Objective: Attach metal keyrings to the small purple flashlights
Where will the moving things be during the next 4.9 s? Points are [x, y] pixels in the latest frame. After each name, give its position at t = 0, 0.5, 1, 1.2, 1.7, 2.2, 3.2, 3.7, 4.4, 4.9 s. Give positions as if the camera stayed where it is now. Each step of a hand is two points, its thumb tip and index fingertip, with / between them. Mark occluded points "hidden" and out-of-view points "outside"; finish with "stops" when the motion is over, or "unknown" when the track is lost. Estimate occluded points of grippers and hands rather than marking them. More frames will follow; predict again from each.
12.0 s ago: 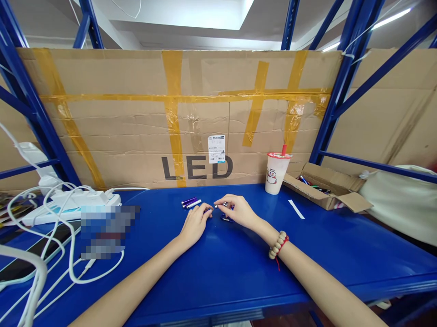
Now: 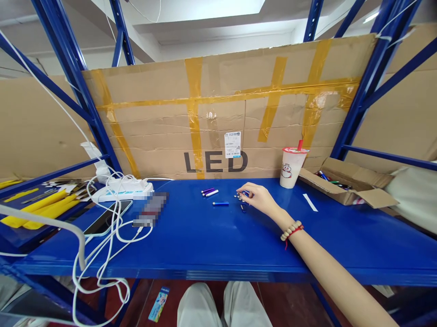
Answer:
small blue-purple flashlight: [221, 204] [221, 204] [221, 204] [221, 204] [221, 202] [222, 195] [227, 201] [228, 200] [230, 204] [232, 206]
metal keyring with end cap: [238, 193] [238, 195] [238, 197] [238, 196] [236, 197] [233, 195] [234, 200] [234, 200] [237, 205] [236, 206]
right hand: [242, 194]/[237, 194] [243, 195]/[237, 195] [242, 198]/[236, 197] [241, 197]/[236, 197] [240, 199]/[234, 198] [239, 197]/[233, 195] [234, 202]/[235, 204] [233, 202]/[232, 203] [235, 205]/[239, 208] [234, 206]/[237, 213]

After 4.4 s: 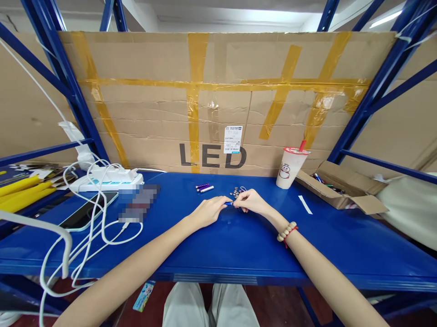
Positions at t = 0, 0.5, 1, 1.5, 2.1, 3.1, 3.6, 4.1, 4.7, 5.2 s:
small blue-purple flashlight: [227, 203] [228, 205] [228, 200] [227, 195] [227, 196] [227, 197] [231, 197] [234, 199] [232, 195] [229, 197]
metal keyring with end cap: [233, 203] [233, 205] [233, 200] [232, 194] [231, 196] stops
left hand: [225, 205]/[232, 203] [225, 207]/[231, 206] [225, 203]/[233, 198] [225, 197]/[230, 193] [222, 198]/[228, 195] [227, 200]/[232, 202] [229, 199]/[232, 199] [233, 200]/[232, 197] [232, 196]/[235, 195] [230, 199]/[233, 200]
right hand: [231, 204]/[235, 207] [231, 206]/[232, 212] [231, 200]/[234, 209] [234, 194]/[234, 192] [232, 198]/[232, 196] [231, 199]/[232, 198] [232, 198]/[232, 197] [234, 198]/[234, 199] [236, 194]/[235, 195] [234, 197]/[235, 198]

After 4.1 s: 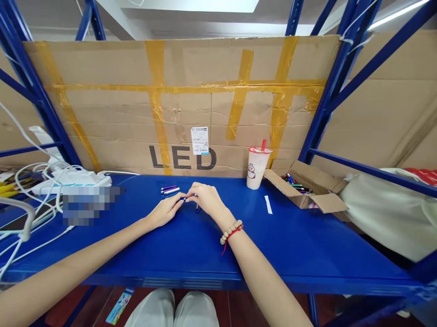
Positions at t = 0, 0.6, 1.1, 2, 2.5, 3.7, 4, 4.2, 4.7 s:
right hand: [185, 197]/[187, 198] [187, 193]/[189, 195] [186, 197]/[191, 197] [185, 195]/[190, 195] [187, 193]/[188, 192] [189, 207]/[191, 206] stops

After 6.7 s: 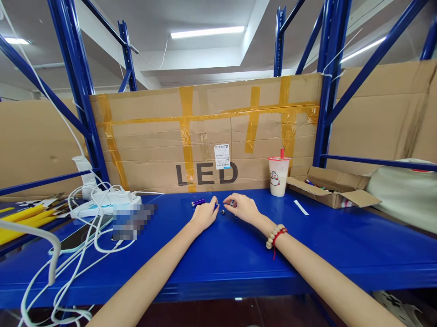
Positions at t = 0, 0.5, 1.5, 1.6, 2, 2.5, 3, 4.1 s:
left hand: [218, 205]/[217, 205] [219, 206]/[216, 210] [220, 206]/[216, 213] [220, 206]/[216, 212] [221, 207]/[217, 213] [221, 207]/[216, 213] [222, 206]/[219, 210] [223, 205]/[219, 215]
right hand: [226, 205]/[224, 205] [223, 215]/[220, 213] [225, 217]/[222, 216] [224, 217]/[223, 216] [222, 218]/[224, 218] [223, 221]/[226, 217] [226, 209]/[223, 208] [229, 212]/[224, 209]

